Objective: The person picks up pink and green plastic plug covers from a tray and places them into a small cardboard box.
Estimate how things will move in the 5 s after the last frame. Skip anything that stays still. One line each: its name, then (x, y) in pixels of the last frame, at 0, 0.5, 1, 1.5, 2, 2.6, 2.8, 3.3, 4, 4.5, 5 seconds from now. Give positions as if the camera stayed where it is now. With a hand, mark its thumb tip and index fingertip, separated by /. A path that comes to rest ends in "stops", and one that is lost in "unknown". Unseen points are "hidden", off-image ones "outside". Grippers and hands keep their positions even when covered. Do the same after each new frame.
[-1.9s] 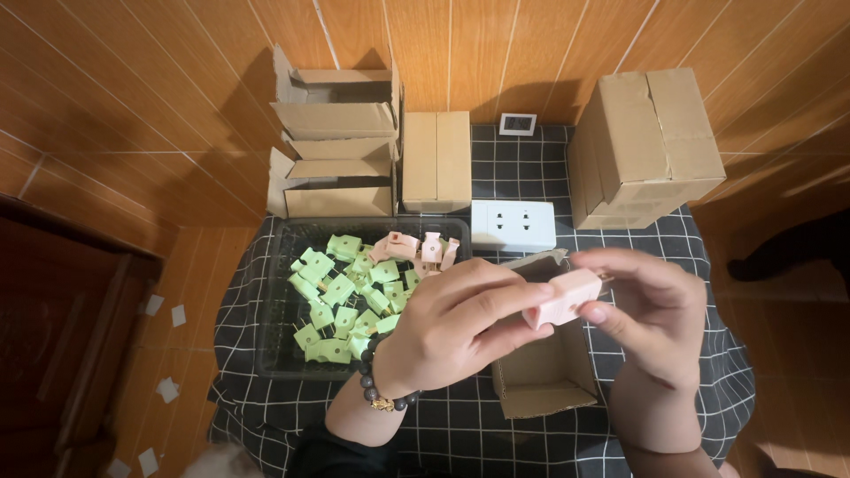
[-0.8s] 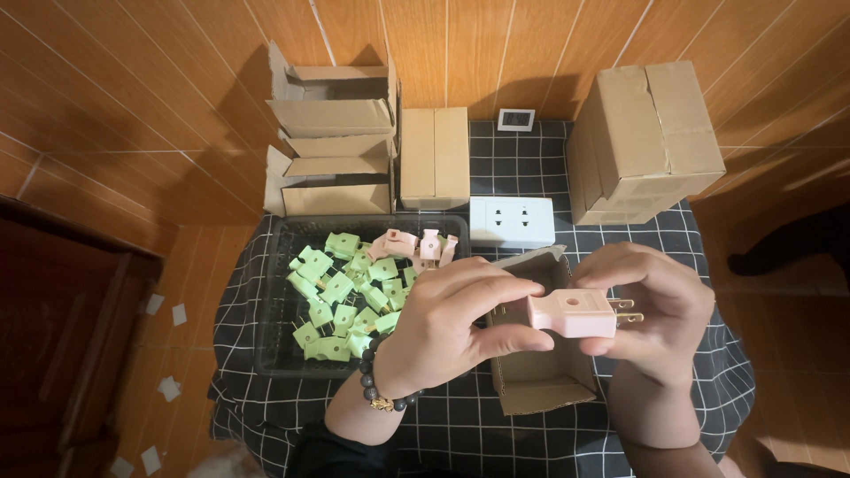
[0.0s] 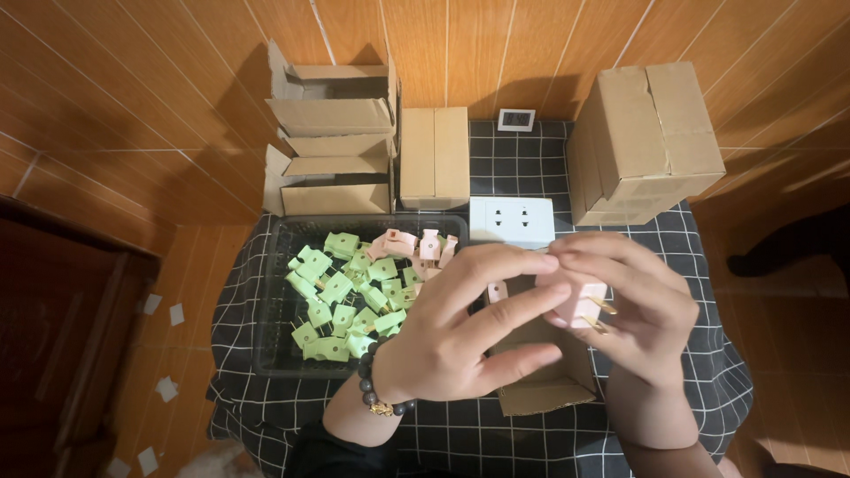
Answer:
pink two-pin plug: (578, 299) (560, 297) (590, 314) (587, 320) (581, 307) (559, 300) (557, 307) (551, 307) (465, 210) hidden hidden
white double socket box: (511, 220) (511, 220) (511, 220) (511, 220) (511, 220) (511, 220) (511, 220) (511, 220) (511, 220) (513, 202) (519, 187)
left hand: (556, 353)/(560, 289) (540, 332)/(545, 302) (527, 318)/(527, 283) (535, 303)/(537, 274) (540, 339)/(544, 291) (544, 331)/(547, 294) (538, 322)/(549, 286) (533, 332)/(539, 287) (460, 220)/(465, 200) (484, 213)/(484, 201) (500, 204)/(497, 205)
right hand: (562, 312)/(562, 258) (551, 311)/(569, 261) (601, 332)/(617, 284) (581, 344)/(602, 285) (579, 323)/(580, 271) (562, 308)/(578, 270) (560, 320)/(577, 278) (558, 340)/(560, 283) (535, 233)/(532, 241) (505, 240)/(519, 181) (509, 244)/(524, 190)

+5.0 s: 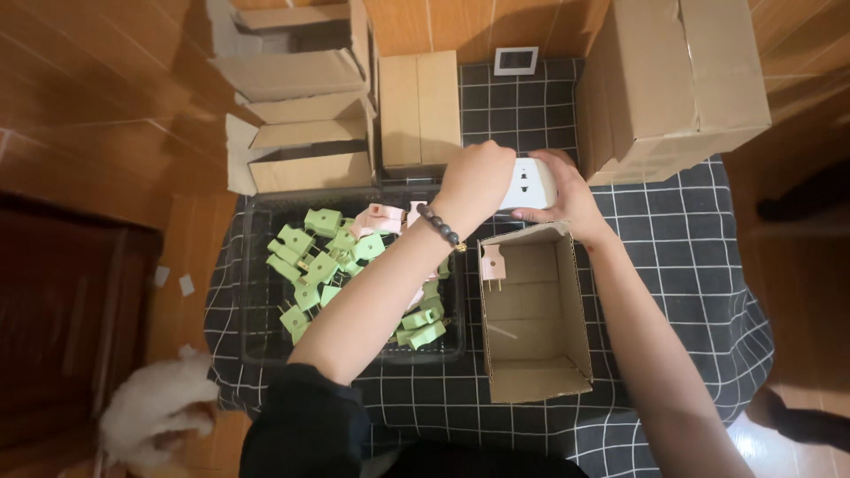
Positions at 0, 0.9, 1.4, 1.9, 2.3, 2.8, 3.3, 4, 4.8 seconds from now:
pink two-pin plug: hidden hidden (511, 173) (524, 185) (526, 184) (528, 184) (530, 183) (525, 186) (543, 331)
white double socket box: (515, 183) (523, 192) (518, 202) (528, 196) (534, 194) (508, 189) (532, 192) (531, 197) (502, 203)
left hand: (503, 175)/(500, 176) (497, 203)/(488, 176) (494, 172)/(520, 172) (518, 186)/(521, 172) (528, 167)/(523, 164) (538, 173)/(533, 177) (535, 198)/(525, 173) (528, 193)/(516, 179) (525, 318)/(532, 260)
right hand: (514, 220)/(531, 156) (512, 219)/(528, 161) (512, 219)/(530, 162) (511, 218)/(528, 161) (511, 220)/(530, 162) (511, 218)/(532, 164) (514, 220)/(530, 163) (509, 222)/(525, 162) (536, 317)/(538, 283)

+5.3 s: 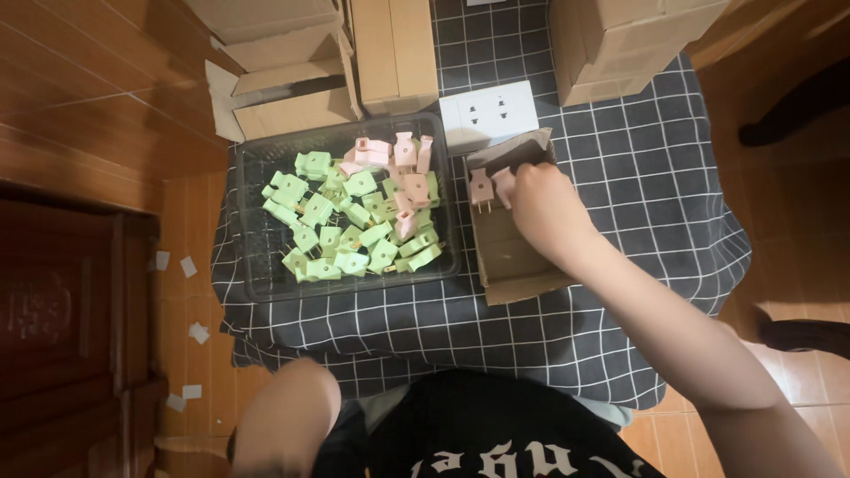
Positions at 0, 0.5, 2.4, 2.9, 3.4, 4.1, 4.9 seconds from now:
pink two-pin plug: (505, 186) (498, 181) (483, 191) (483, 191) (483, 191) hidden hidden
pink two-pin plug: (416, 189) (416, 189) (396, 176) (434, 177) (554, 176) (533, 199) (516, 170)
right hand: (511, 193)/(521, 196) (510, 182)/(520, 188) (416, 205)/(410, 195) (444, 214)/(415, 170) (582, 216)/(553, 135) (576, 238)/(536, 155) (551, 193)/(551, 146)

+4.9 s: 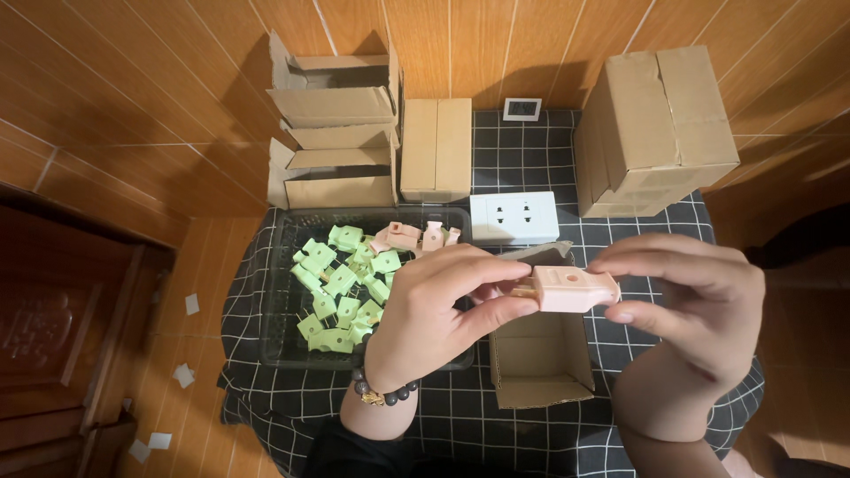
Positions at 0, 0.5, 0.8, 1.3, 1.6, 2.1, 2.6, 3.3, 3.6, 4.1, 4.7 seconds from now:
pink two-pin plug: (574, 289) (567, 288) (569, 278) (570, 292) (583, 300) (575, 301) (573, 281) (574, 301) (560, 282) (556, 294) (555, 284)
left hand: (529, 307)/(523, 273) (527, 280)/(529, 252) (528, 291)/(523, 275) (527, 284)/(531, 252) (534, 308)/(538, 275) (525, 281)/(549, 260) (536, 310)/(529, 273) (568, 312)/(569, 270) (551, 297)/(554, 253) (536, 323)/(527, 262) (512, 278)/(529, 240)
right hand: (601, 312)/(602, 268) (595, 326)/(605, 291) (594, 286)/(605, 250) (595, 331)/(613, 287) (604, 327)/(613, 286) (595, 342)/(617, 303) (586, 283)/(603, 249) (567, 290)/(568, 256) (571, 321)/(592, 262) (581, 326)/(584, 259) (576, 312)/(596, 279)

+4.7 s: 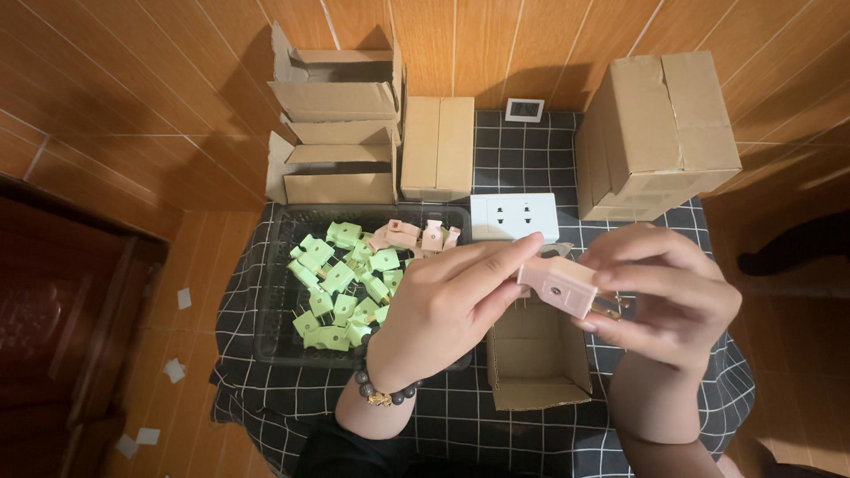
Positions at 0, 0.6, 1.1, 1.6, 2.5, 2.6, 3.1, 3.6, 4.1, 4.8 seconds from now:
pink two-pin plug: (559, 284) (560, 291) (565, 293) (574, 293) (539, 289) (551, 299) (572, 285) (572, 279) (568, 279) (575, 283)
left hand: (515, 277)/(535, 239) (529, 296)/(534, 249) (538, 294)/(552, 253) (558, 306)/(563, 273) (547, 303)/(551, 268) (560, 309)/(564, 280) (534, 282)/(551, 265) (540, 300)/(541, 255) (528, 280)/(536, 263) (543, 299)/(551, 261)
right hand: (579, 313)/(600, 279) (578, 336)/(589, 279) (560, 344)/(585, 275) (561, 318)/(599, 278) (537, 303)/(545, 252) (541, 302)/(536, 261) (578, 301)/(602, 263) (588, 315)/(595, 255) (582, 305)/(602, 253) (593, 306)/(612, 256)

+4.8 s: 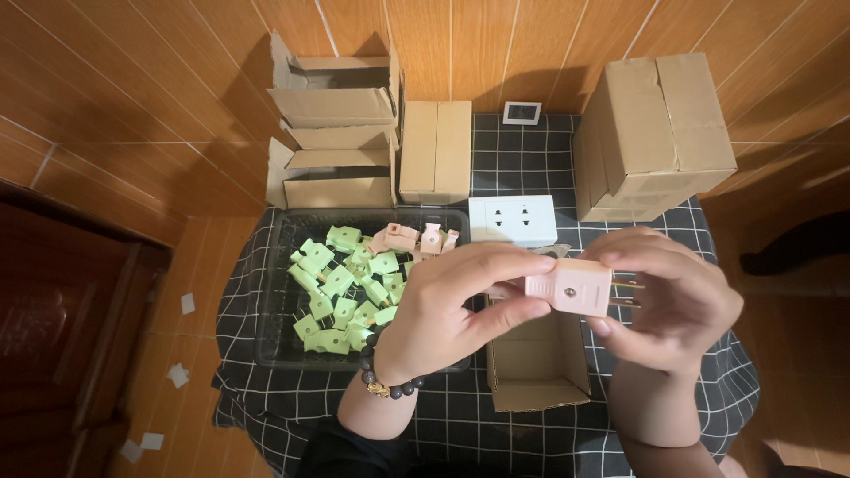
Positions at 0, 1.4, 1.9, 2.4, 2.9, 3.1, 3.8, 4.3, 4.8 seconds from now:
pink two-pin plug: (571, 287) (570, 294) (571, 296) (566, 293) (552, 303) (557, 289) (562, 279) (491, 236) (470, 203)
left hand: (539, 303)/(546, 266) (555, 320)/(547, 278) (545, 309)/(550, 280) (536, 294)/(534, 275) (527, 283)/(534, 265) (532, 296)/(533, 254) (536, 307)/(532, 250) (485, 267)/(463, 235) (471, 211)/(467, 199)
right hand: (590, 309)/(608, 259) (584, 327)/(590, 267) (589, 327)/(586, 274) (585, 326)/(592, 268) (551, 338)/(568, 288) (573, 325)/(591, 267) (569, 303)/(579, 254) (605, 232)/(608, 191) (522, 215)/(533, 181)

